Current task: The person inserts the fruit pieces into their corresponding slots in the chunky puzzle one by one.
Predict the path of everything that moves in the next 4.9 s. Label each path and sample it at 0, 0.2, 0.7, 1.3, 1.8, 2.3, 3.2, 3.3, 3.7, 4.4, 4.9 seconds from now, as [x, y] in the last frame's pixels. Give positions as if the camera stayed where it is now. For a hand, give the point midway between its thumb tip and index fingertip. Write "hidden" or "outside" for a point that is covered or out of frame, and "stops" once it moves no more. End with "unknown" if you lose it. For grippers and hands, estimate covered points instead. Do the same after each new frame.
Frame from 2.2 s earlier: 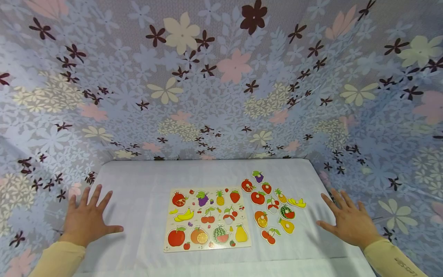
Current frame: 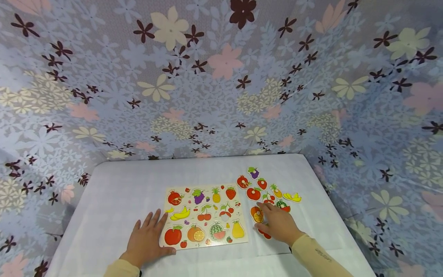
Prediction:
orange-shaped puzzle piece: [257, 215] [257, 215] [256, 215] [256, 214] [251, 213] [237, 214] [217, 220] [215, 222] [203, 229] [195, 233] [194, 234]
right hand: [261, 215] [260, 215] [260, 217] [259, 216] [255, 214] [241, 215] [223, 222] [220, 224] [208, 229] [201, 235] [200, 234]

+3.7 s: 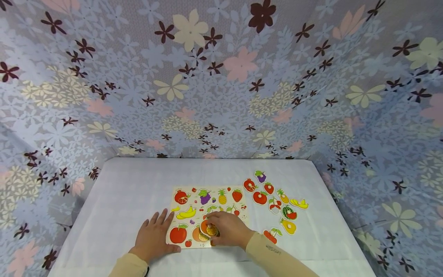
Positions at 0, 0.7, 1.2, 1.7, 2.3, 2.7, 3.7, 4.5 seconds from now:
orange-shaped puzzle piece: [209, 229] [200, 233] stops
right hand: [214, 230] [207, 235] [205, 235] [206, 234] [206, 234] [206, 235] [222, 226] [277, 235]

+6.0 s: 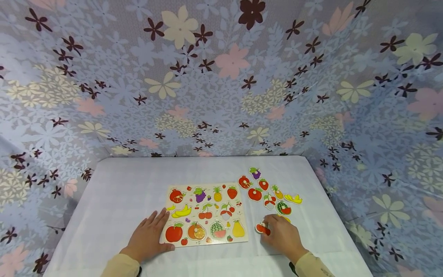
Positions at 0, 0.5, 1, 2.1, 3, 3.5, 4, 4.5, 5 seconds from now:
twin cherry puzzle piece: [264, 228] [255, 224] [230, 218] [206, 213] stops
right hand: [267, 228] [258, 224] [234, 217] [211, 213] [210, 212] [209, 212] [210, 212] [210, 212] [217, 208]

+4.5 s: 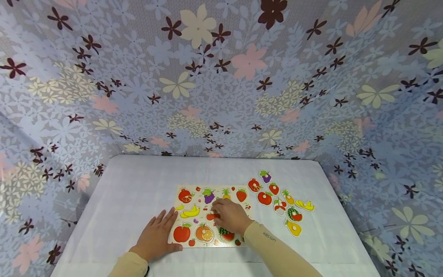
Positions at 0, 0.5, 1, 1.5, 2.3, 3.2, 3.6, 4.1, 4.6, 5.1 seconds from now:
red apple puzzle piece: [264, 198] [264, 198] [264, 198] [264, 198] [265, 198] [264, 198] [263, 200] [251, 200] [216, 212] [189, 228]
right hand: [218, 214] [225, 210] [251, 204] [270, 201] [269, 199] [269, 199] [267, 200] [255, 202] [222, 213] [196, 227]

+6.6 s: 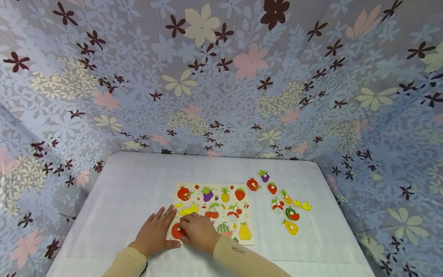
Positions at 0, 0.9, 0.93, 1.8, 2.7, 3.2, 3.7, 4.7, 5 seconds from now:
right hand: [185, 230] [188, 229] [188, 229] [220, 212] [281, 207] stops

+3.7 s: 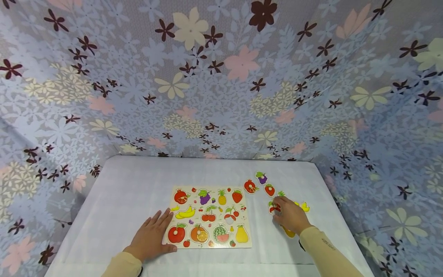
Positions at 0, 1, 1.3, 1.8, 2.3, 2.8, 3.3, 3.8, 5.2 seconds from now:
red and white lychee puzzle piece: [274, 206] [273, 206] [272, 207] [267, 208] [247, 209] [231, 214] stops
right hand: [278, 209] [275, 210] [275, 210] [271, 210] [252, 211] [237, 216] stops

